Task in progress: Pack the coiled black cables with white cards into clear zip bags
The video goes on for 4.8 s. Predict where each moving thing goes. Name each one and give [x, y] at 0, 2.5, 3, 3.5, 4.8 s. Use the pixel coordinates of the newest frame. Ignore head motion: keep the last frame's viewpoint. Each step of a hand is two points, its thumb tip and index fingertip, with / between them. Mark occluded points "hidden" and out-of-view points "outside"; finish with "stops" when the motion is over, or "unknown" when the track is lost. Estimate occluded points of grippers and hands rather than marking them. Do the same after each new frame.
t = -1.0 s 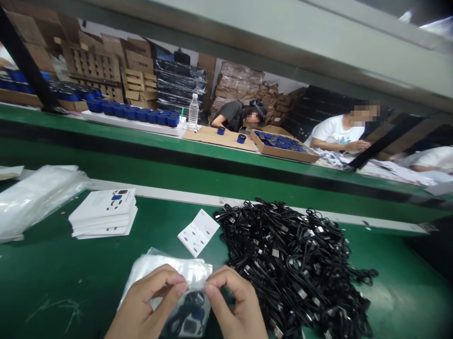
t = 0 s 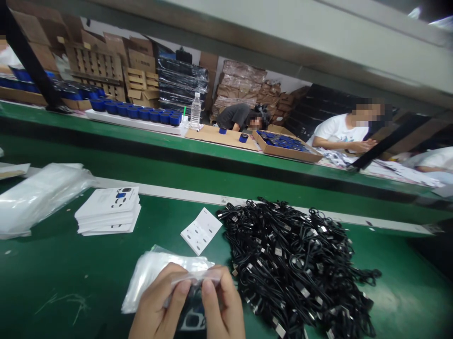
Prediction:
clear zip bag: hidden [166, 291] [174, 296] [174, 297] [150, 276]
right hand: [206, 283]/[197, 288] [190, 302]/[191, 317] [182, 306]/[182, 325] [193, 299]/[191, 325] [202, 236]/[203, 244]

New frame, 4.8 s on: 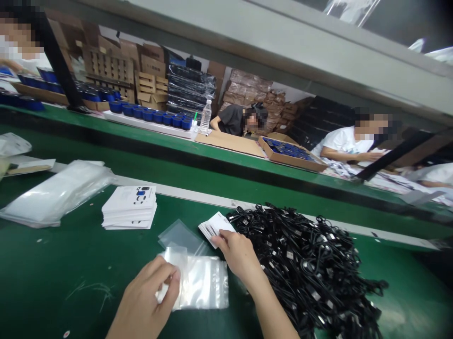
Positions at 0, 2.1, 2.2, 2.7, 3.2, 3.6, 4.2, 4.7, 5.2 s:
clear zip bag: [174, 268] [199, 266] [199, 263] [200, 263] [195, 270] [197, 259] [201, 254] [209, 254] [214, 261]
white printed card: [218, 228] [214, 290] [208, 281] [202, 266] [193, 270] [196, 257] [200, 254] [209, 254] [208, 254]
coiled black USB cable: hidden hidden hidden hidden hidden hidden [230, 278] [224, 286] [218, 269]
left hand: [178, 272]/[174, 294] [197, 269]/[192, 286] [198, 269]/[196, 284] [203, 282]/[205, 279] unknown
right hand: [216, 236]/[218, 244] [224, 293]/[215, 282] [222, 289]/[212, 281] [221, 282]/[212, 287] [216, 287]/[212, 287] [264, 235]/[258, 222] [237, 283]/[235, 281] [222, 288]/[220, 287] [231, 291]/[220, 274]

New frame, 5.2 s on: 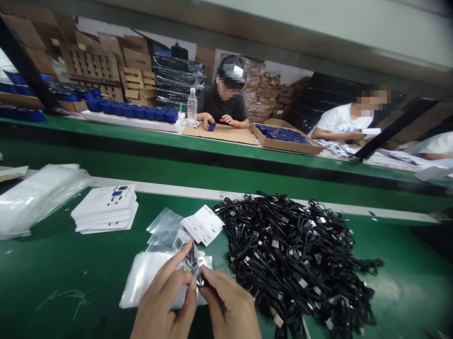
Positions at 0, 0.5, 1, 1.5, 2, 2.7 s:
clear zip bag: [190, 259] [190, 266] [190, 304] [188, 300] [190, 303] [186, 308]
white printed card: [184, 252] [186, 260] [189, 308] [187, 309] [190, 313] [184, 327]
coiled black USB cable: [194, 266] [189, 263] [192, 302] [191, 302] [193, 307] [185, 316]
left hand: [193, 282]/[194, 291] [193, 288]/[196, 304] [194, 310]/[197, 269] [184, 274]/[185, 281] [184, 277]/[178, 293] [183, 284]/[179, 294]
right hand: [208, 288]/[196, 272] [204, 281]/[208, 270] [201, 290]/[192, 291] [209, 279]/[209, 295] [213, 276]/[211, 292] [197, 290]/[190, 305]

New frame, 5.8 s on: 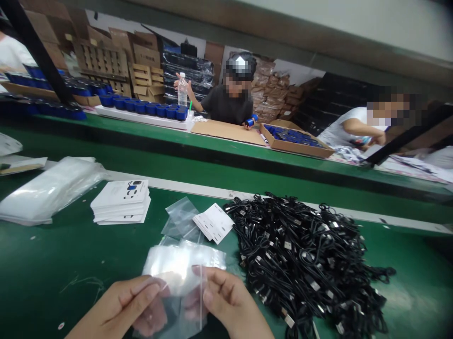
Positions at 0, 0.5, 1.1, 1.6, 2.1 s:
clear zip bag: [177, 303] [176, 276] [184, 283] [182, 280] [184, 265]
right hand: [202, 296]/[192, 272] [198, 291]/[196, 303] [191, 295]/[186, 311] [196, 294]/[190, 304] [209, 265]/[205, 275]

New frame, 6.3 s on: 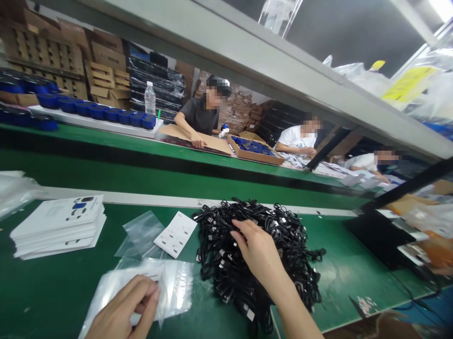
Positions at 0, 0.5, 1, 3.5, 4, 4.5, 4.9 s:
clear zip bag: hidden hidden [147, 282] hidden hidden [160, 274] [169, 267]
white printed card: hidden hidden [148, 279] hidden hidden [158, 278] [169, 270]
coiled black USB cable: hidden hidden [199, 269] hidden hidden [172, 288] [181, 294]
right hand: [238, 231]/[232, 224] [243, 226]/[236, 222] [208, 246]/[199, 245] unknown

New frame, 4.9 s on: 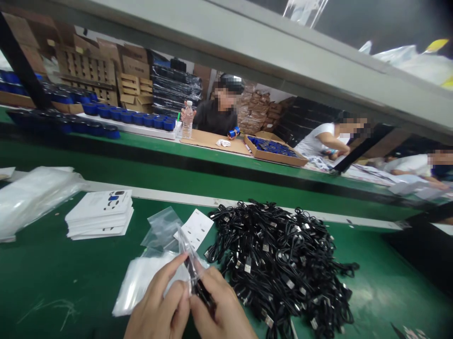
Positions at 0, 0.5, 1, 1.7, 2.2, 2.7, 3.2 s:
clear zip bag: [188, 259] [192, 254] [190, 290] [190, 301] [194, 297] [188, 299] [184, 305]
white printed card: [188, 262] [192, 256] [189, 292] [191, 308] [197, 302] [185, 314] [183, 319]
coiled black USB cable: [199, 286] [191, 260] [192, 282] [181, 301] [186, 297] [182, 308] [172, 315]
right hand: [194, 297]/[184, 262] [202, 286]/[194, 262] [201, 292]/[199, 294] [208, 279]/[207, 289] [212, 274]/[210, 287] [190, 287]/[188, 292] [189, 282]/[186, 294]

